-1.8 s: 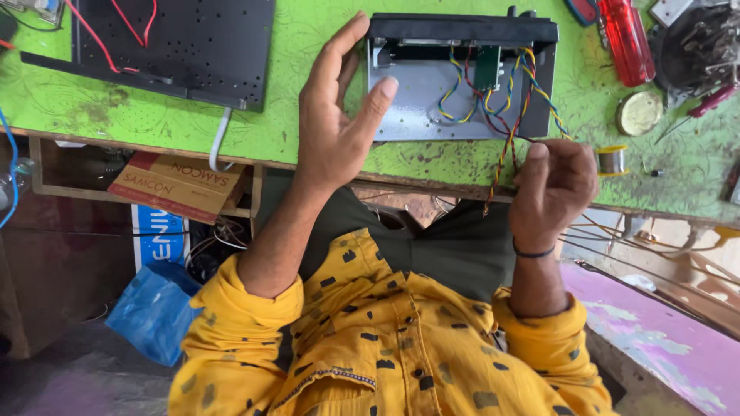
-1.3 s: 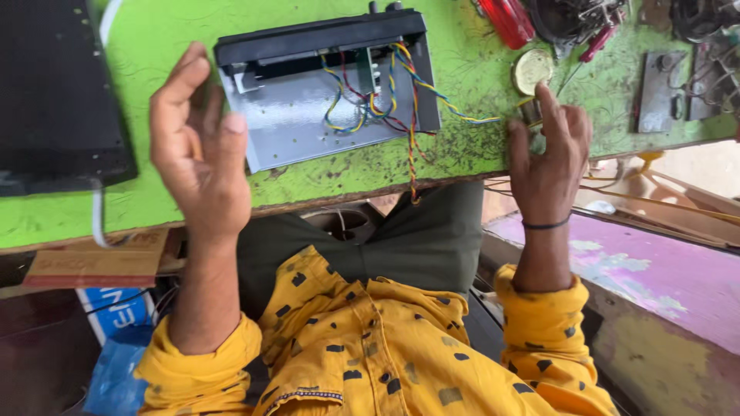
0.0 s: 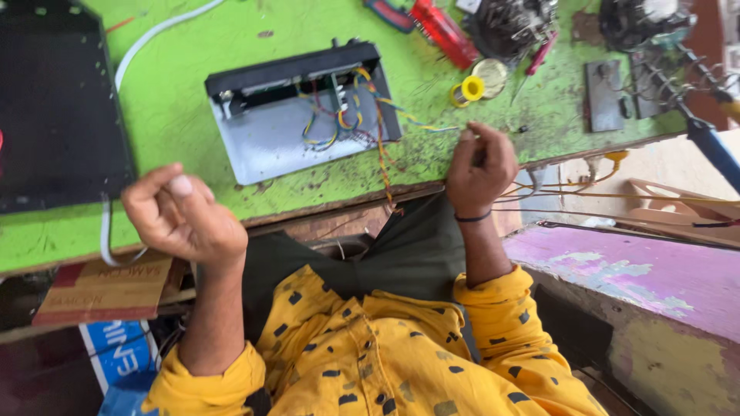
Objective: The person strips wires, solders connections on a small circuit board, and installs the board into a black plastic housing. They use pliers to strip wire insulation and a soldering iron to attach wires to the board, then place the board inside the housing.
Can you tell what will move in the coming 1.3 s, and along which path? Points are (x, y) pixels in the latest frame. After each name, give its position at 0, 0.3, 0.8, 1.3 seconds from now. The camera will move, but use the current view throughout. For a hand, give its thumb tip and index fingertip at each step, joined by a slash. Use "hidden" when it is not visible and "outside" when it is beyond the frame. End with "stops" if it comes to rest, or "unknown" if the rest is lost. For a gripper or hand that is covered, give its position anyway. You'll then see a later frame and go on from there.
left hand: (176, 185)/(170, 168) (267, 216)/(157, 221) (241, 207)/(100, 214) (237, 207)/(97, 205)
right hand: (471, 132)/(475, 125) (452, 159)/(518, 141) (456, 144)/(460, 138) (458, 142)/(460, 136)

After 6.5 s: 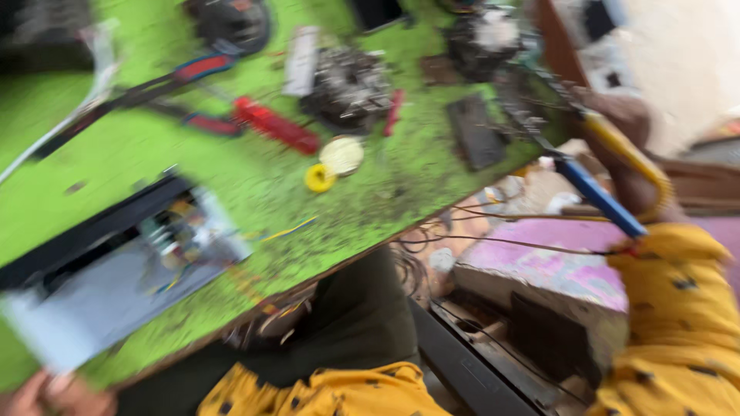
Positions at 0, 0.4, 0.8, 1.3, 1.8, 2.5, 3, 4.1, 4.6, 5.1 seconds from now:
black and grey housing with wires: (121, 266) (121, 266) (121, 266) (121, 266) (121, 266) (121, 266) (121, 266) (121, 266) (157, 234) (161, 232)
small green circuit board with white wires: hidden hidden hidden hidden hidden hidden hidden (159, 310) (156, 296) (132, 288)
left hand: (45, 362)/(48, 354) (72, 351)/(76, 337) (75, 354)/(70, 347) outside/(241, 406) (373, 406)/(334, 370) (355, 390)/(347, 375) outside (178, 264)/(166, 256) (177, 255)/(151, 245) (152, 237)/(124, 235)
right hand: (572, 111)/(583, 119) (514, 247)/(521, 245) (272, 143)/(284, 144) (339, 297)/(329, 284) (337, 284)/(326, 275) (351, 294)/(339, 290) (349, 247)/(348, 241) (192, 338)/(172, 312) (176, 334)/(177, 300) (235, 275)/(229, 247)

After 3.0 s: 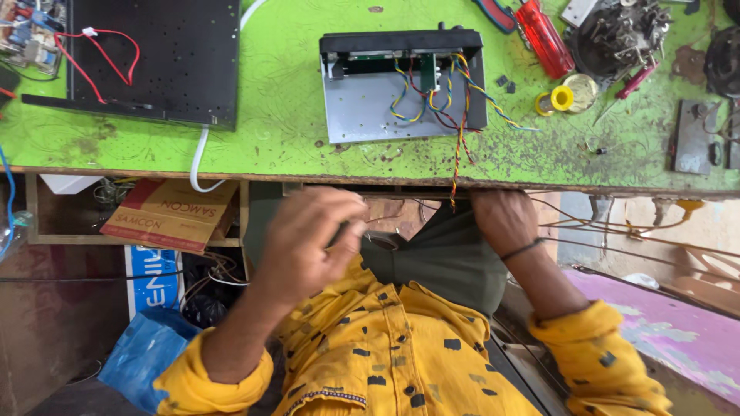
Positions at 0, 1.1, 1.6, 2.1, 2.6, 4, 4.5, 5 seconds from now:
black and grey housing with wires: (402, 86) (402, 86) (413, 79) (410, 81) (394, 68) stops
red and grey handled wire stripper: (495, 13) (495, 13) (495, 13) (495, 13) (495, 13) outside (479, 169) (469, 148)
small green circuit board with white wires: hidden (368, 144) (370, 133) (359, 115) (359, 115) hidden hidden hidden
left hand: (360, 225)/(356, 210) (407, 113)/(403, 102) (402, 108)/(392, 89) (397, 82)/(381, 69) (407, 100)/(424, 86) (446, 61)/(447, 56) (455, 116)/(450, 114) (454, 115)/(449, 113)
right hand: (479, 195)/(478, 191) (378, 180)/(384, 149) (368, 170)/(389, 142) (433, 149)/(449, 122) (449, 129)/(472, 92) outside (451, 204)/(453, 177) (445, 183)/(455, 141)

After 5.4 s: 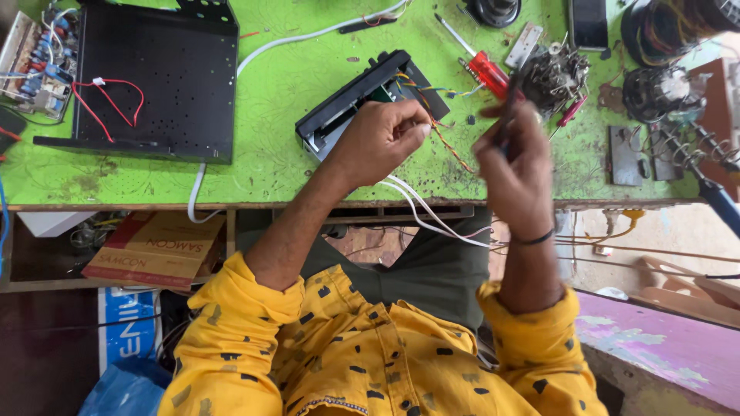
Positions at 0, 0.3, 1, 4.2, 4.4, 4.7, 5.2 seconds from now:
red and grey handled wire stripper: (509, 110) (448, 162) (433, 180) (466, 142) stops
blue handled cutters: hidden hidden hidden hidden hidden (508, 249) (479, 365)
left hand: (428, 131)/(424, 131) (432, 130)/(430, 132) (424, 152)/(416, 146) (438, 144)/(442, 133) (416, 103)/(413, 94) (392, 67)/(390, 71) (415, 137)/(414, 136)
right hand: (484, 148)/(488, 120) (435, 186)/(444, 156) (413, 207)/(431, 199) unknown

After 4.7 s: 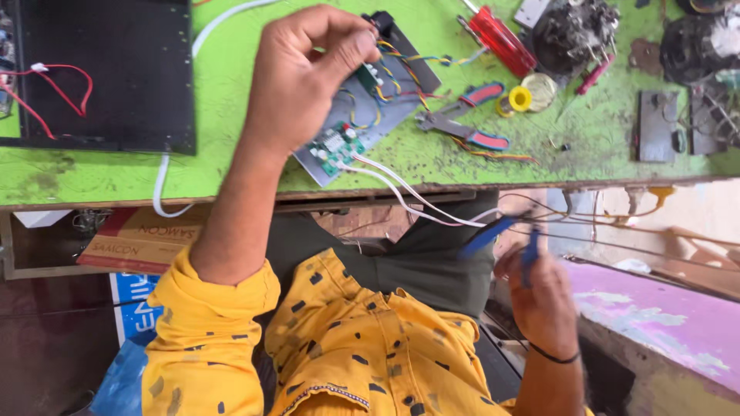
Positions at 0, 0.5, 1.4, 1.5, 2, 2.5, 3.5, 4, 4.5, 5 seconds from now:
red and grey handled wire stripper: (462, 119) (462, 119) (462, 119) (462, 119) (462, 119) (462, 119) (462, 119) (451, 122) (522, 100) (431, 121)
blue handled cutters: (509, 240) (470, 377) (420, 155) (442, 159) (420, 348) (434, 164) (505, 16) (498, 34) stops
left hand: (367, 33)/(367, 38) (404, 115)/(404, 112) (408, 123)/(405, 119) (407, 111)/(406, 109) (403, 108)/(404, 108) (404, 121)/(402, 118) (397, 90)/(386, 88) (392, 81)/(389, 77) (398, 87)/(397, 83) (403, 100)/(404, 98)
right hand: (552, 255)/(518, 261) (499, 386)/(458, 356) (410, 165)/(420, 125) (422, 177)/(427, 152) (412, 358)/(413, 330) (405, 151)/(420, 117) (474, 28)/(496, 5) (456, 152)/(457, 94) (511, 123)/(517, 94) (430, 144)/(443, 99)

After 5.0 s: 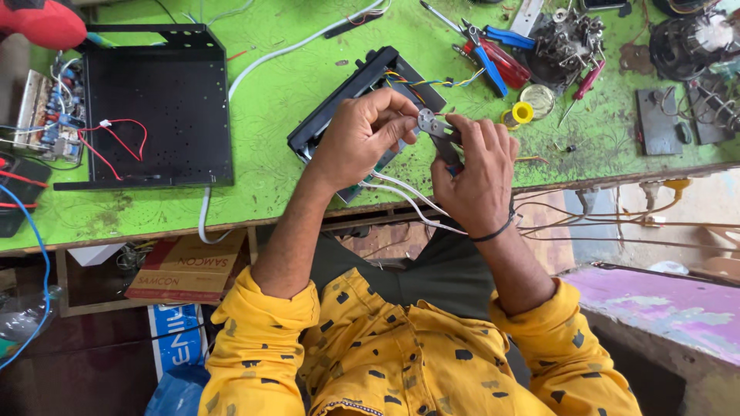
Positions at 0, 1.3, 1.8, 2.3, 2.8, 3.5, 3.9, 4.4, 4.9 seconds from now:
red and grey handled wire stripper: (442, 136) (439, 146) (434, 148) (443, 140) (433, 142) (431, 145) (430, 148) (499, 54) (479, 69)
left hand: (414, 120)/(415, 119) (416, 128)/(411, 128) (406, 124)/(399, 127) (405, 112)/(409, 116) (403, 115)/(407, 120) (407, 119)/(407, 125) (406, 123)/(403, 128) (396, 105)/(398, 114) (402, 114)/(397, 105)
right hand: (443, 158)/(451, 116) (441, 164)/(447, 152) (429, 177)/(424, 165) (440, 167)/(446, 125) (431, 167)/(434, 126) (430, 168)/(437, 147) (430, 168)/(442, 160) (478, 77)/(491, 61) (540, 44)/(570, 29)

